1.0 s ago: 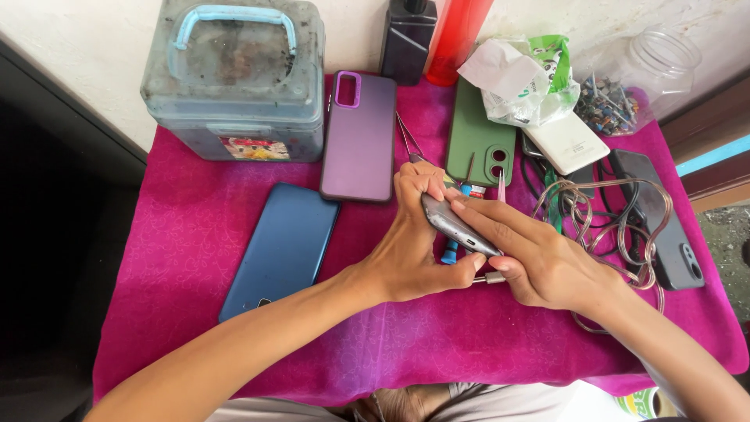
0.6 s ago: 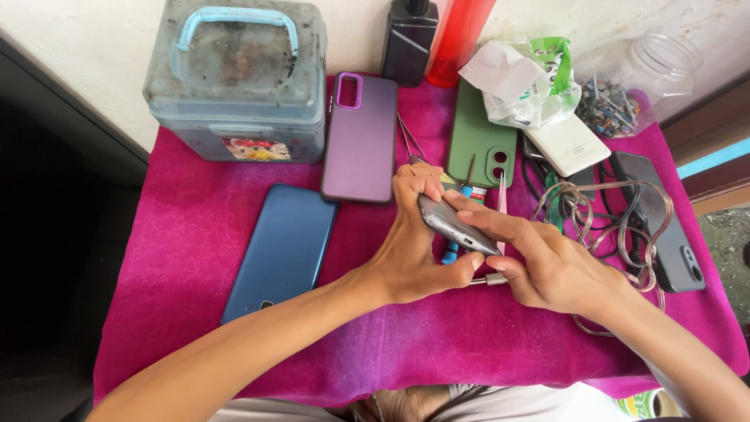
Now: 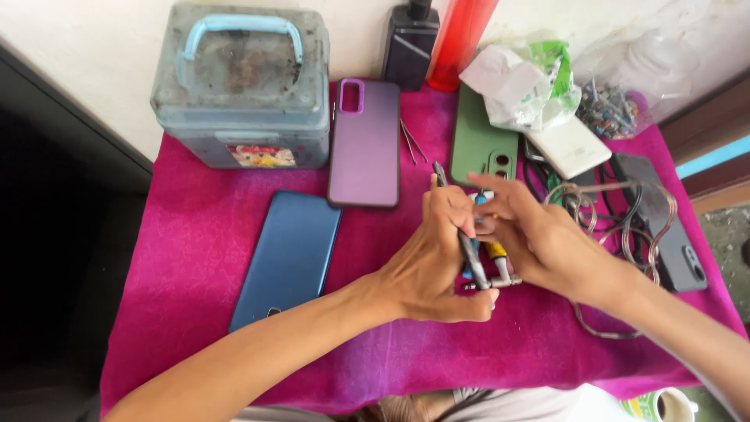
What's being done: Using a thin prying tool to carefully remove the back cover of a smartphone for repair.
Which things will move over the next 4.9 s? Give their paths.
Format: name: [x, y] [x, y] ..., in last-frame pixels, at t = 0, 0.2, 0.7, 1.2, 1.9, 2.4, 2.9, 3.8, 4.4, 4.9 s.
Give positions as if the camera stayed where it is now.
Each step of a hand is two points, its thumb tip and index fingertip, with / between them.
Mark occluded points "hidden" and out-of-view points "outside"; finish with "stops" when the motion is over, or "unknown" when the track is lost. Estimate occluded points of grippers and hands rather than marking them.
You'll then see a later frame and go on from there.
silver-gray smartphone: [462, 232] [455, 234] [429, 180] [434, 193] [438, 201] [438, 244] [436, 253] [437, 261] [435, 265] [413, 255]
left hand: [494, 293]/[463, 233] [473, 263]/[446, 209] [370, 144]/[395, 134] [468, 213]/[388, 98] [467, 264]/[406, 106] [453, 261]/[463, 141] [451, 249]/[468, 167] [460, 196]/[468, 173] [464, 205]/[465, 172] [417, 195]/[431, 156]
right hand: [492, 228]/[474, 178] [483, 226]/[455, 205] [486, 227]/[474, 188] [468, 291]/[460, 216] [471, 299]/[455, 230] [461, 245]/[490, 141] [455, 236]/[473, 182] [453, 229]/[475, 203] [452, 226]/[480, 207] [434, 237]/[442, 180]

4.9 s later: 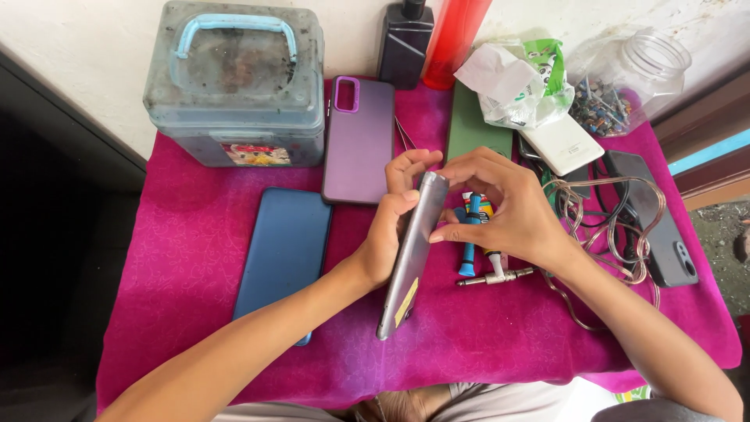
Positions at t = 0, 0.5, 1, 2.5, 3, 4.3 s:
silver-gray smartphone: [412, 254] [426, 227] [423, 227] [427, 229] [425, 226] [429, 256]
left hand: [414, 195]/[427, 155] [433, 175]/[463, 164] [430, 171]/[460, 157] [442, 171]/[467, 170] [442, 170]/[463, 168] [454, 190]/[461, 169]
right hand: [432, 236]/[439, 179] [451, 214]/[473, 169] [450, 212]/[480, 175] [451, 209]/[489, 175] [453, 207]/[479, 165] [437, 196]/[482, 188]

